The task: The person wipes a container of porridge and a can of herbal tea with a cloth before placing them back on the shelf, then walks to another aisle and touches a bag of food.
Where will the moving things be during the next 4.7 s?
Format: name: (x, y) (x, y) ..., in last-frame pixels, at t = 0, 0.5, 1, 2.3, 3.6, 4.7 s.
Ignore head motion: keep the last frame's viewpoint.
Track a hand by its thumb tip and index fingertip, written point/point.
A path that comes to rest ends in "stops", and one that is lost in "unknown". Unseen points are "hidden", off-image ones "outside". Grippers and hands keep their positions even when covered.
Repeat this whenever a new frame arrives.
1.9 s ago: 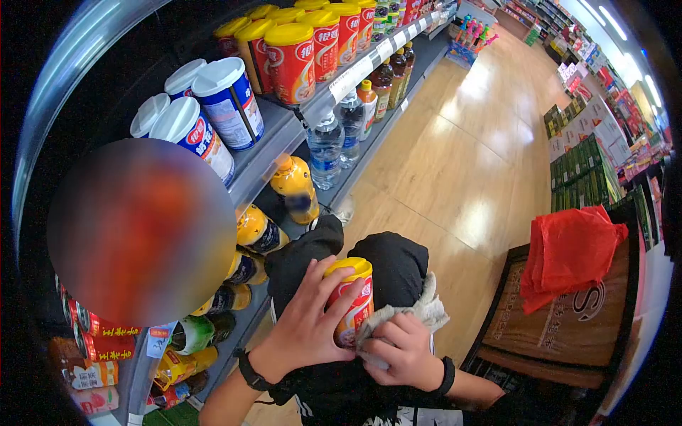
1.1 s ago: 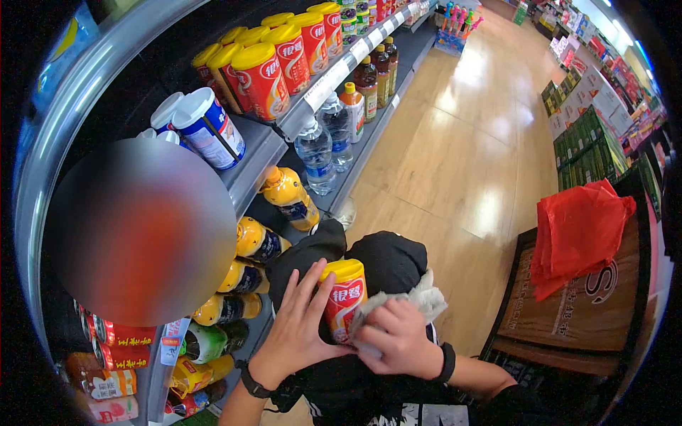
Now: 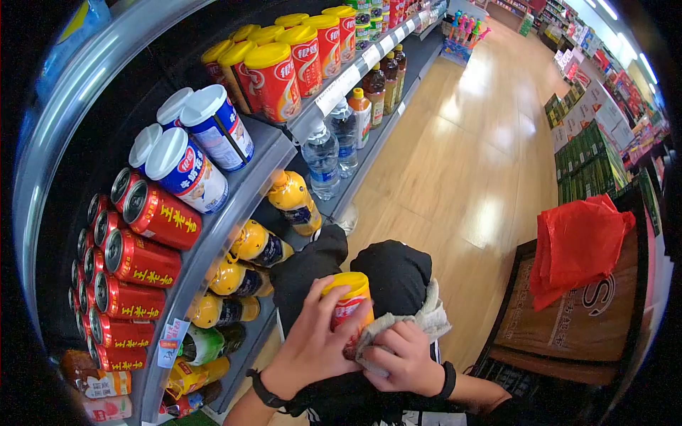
red porridge can with yellow lid: (350, 309) (352, 313) (356, 310) (350, 311) (310, 52) hidden
gray cleaning cloth: (407, 323) (403, 299) (413, 321) (410, 301) (389, 187) (368, 153)
left hand: (361, 347)/(375, 299) (360, 358)/(333, 286) (361, 357)/(338, 288) (368, 359)/(334, 286) (305, 11)/(296, 26) (282, 18)/(269, 31)
right hand: (366, 367)/(368, 355) (365, 330)/(371, 313) (374, 366)/(374, 360) (368, 337)/(370, 325) (402, 151)/(390, 155) (371, 141)/(362, 139)

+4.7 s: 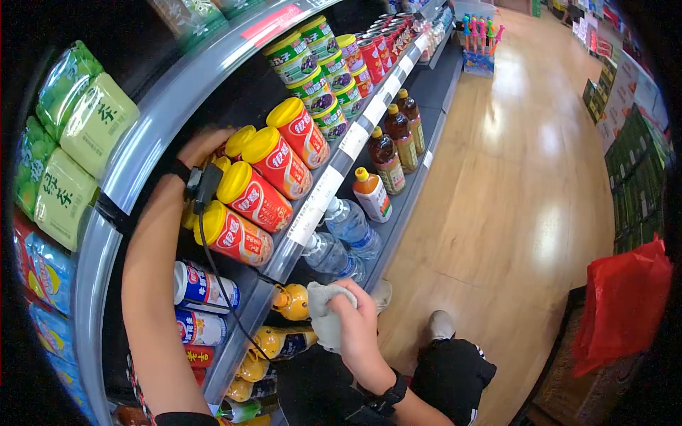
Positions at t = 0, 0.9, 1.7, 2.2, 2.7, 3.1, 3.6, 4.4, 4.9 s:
red porridge can with yellow lid: (299, 133) (287, 98) (362, 284) (370, 277) (345, 279) (334, 294) (291, 309) (248, 307) (216, 303)
gray cleaning cloth: (328, 312) (377, 313) (331, 348) (332, 341) (324, 344) (327, 368) (366, 293) (330, 335) (229, 290)
left hand: (238, 130)/(232, 147) (284, 66)/(260, 65) (334, 375)/(225, 253) (281, 424)/(100, 270) (173, 383)/(64, 242) (345, 338)/(300, 272) (294, 307)/(292, 279) (249, 313)/(248, 276) (190, 291)/(213, 269)
right hand: (331, 298)/(323, 293) (379, 291)/(407, 236) (305, 328)/(321, 284) (314, 308)/(330, 279) (300, 318)/(318, 271) (301, 318)/(311, 285) (402, 284)/(367, 250) (327, 286)/(321, 260) (219, 297)/(233, 262)

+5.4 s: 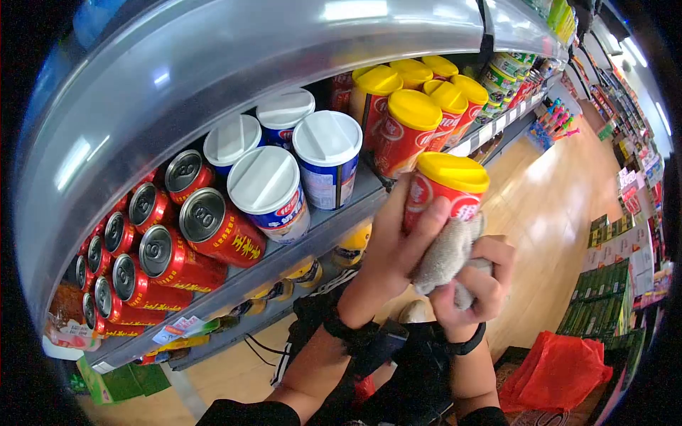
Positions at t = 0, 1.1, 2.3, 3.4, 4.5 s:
red porridge can with yellow lid: (443, 204) (405, 186) (417, 202) (411, 183) (413, 202)
gray cleaning cloth: (452, 256) (426, 228) (455, 226) (444, 196) (443, 207)
left hand: (442, 195)/(439, 175) (384, 184)/(401, 160) (391, 170)/(417, 155) (393, 175)/(416, 159) (392, 180)/(421, 167)
right hand: (429, 278)/(450, 269) (401, 289)/(403, 243) (476, 229)/(464, 182) (433, 249)/(436, 203) (455, 252)/(443, 206)

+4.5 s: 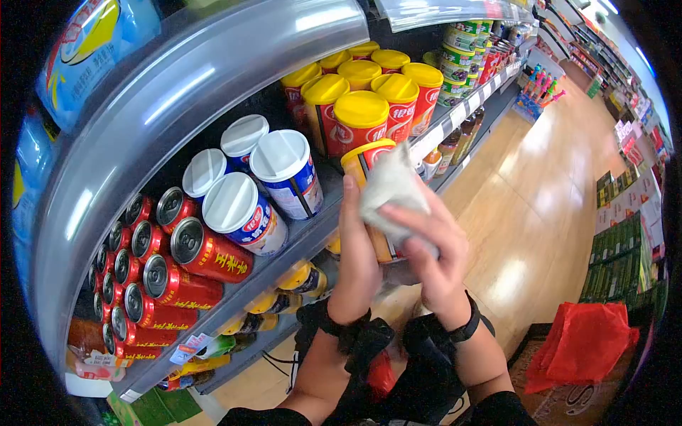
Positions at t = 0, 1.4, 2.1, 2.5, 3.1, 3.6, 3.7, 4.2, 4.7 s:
red porridge can with yellow lid: (373, 197) (369, 186) (383, 177) (392, 178) (442, 158) (479, 98) (475, 97) (453, 83) (442, 81)
gray cleaning cloth: (392, 197) (422, 232) (422, 224) (425, 223) (419, 228) (460, 170) (450, 177) (441, 156) (449, 156)
left hand: (343, 181)/(378, 163) (402, 187)/(331, 154) (421, 196)/(346, 151) (429, 200)/(355, 154) (417, 201)/(397, 163) (408, 200)/(400, 176) (416, 205)/(408, 182) (438, 214)/(433, 191) (456, 221)/(451, 199)
right hand: (414, 239)/(393, 196) (431, 195)/(427, 204) (385, 231)/(411, 166) (389, 220)/(417, 176) (412, 191)/(436, 167) (456, 116)/(472, 106) (452, 113)/(468, 103) (437, 106)/(466, 88) (436, 109)/(461, 90)

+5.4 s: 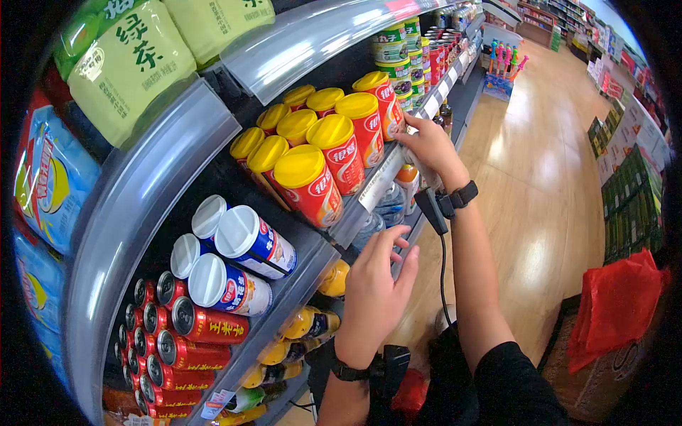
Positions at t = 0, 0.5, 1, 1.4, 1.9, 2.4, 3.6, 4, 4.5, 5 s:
gray cleaning cloth: (424, 170) hidden hidden hidden hidden hidden hidden hidden (463, 186) (429, 287)
left hand: (414, 252)/(405, 231) (421, 255)/(411, 233) (427, 252)/(418, 231) (418, 251)/(410, 230) (422, 253)/(414, 233) (427, 254)/(422, 231) (432, 257)/(426, 233) (430, 255)/(425, 233) (433, 253)/(420, 223) (422, 271)/(412, 240)
right hand: (395, 136)/(401, 117) (392, 136)/(400, 115) (393, 133)/(399, 121) (392, 133)/(403, 123) (385, 136)/(402, 115) (384, 135)/(401, 116) (383, 136)/(400, 120) (386, 137)/(403, 119) (444, 113)/(445, 120) (453, 230)/(432, 223)

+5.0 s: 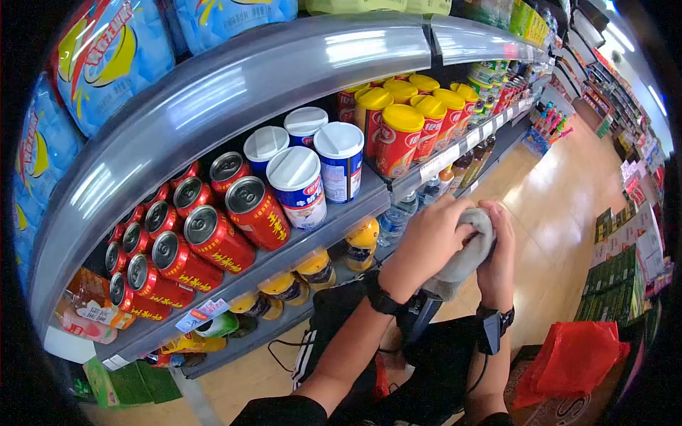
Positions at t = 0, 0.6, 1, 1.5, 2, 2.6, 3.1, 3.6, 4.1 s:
gray cleaning cloth: (467, 247) (459, 241) (461, 235) (451, 238) (458, 242) (462, 244) (444, 245) (478, 236) (460, 261)
red herbal tea can: (258, 214) (258, 214) (258, 214) (258, 214) (254, 200) (261, 198) (291, 231) (434, 249) (419, 256)
left hand: (469, 230)/(470, 204) (446, 204)/(458, 178) (456, 206)/(467, 176) (338, 166)/(305, 134) (273, 206)/(244, 175) (278, 213)/(258, 176) (323, 235)/(261, 165) (459, 211)/(448, 178) (455, 219)/(456, 189)
right hand: (496, 210)/(481, 202) (472, 210)/(452, 208) (477, 213)/(458, 207) (466, 216)/(450, 220) (481, 213)/(464, 215) (484, 213)/(466, 210) (464, 225)/(442, 213) (474, 236)/(477, 206) (448, 284)/(455, 254)

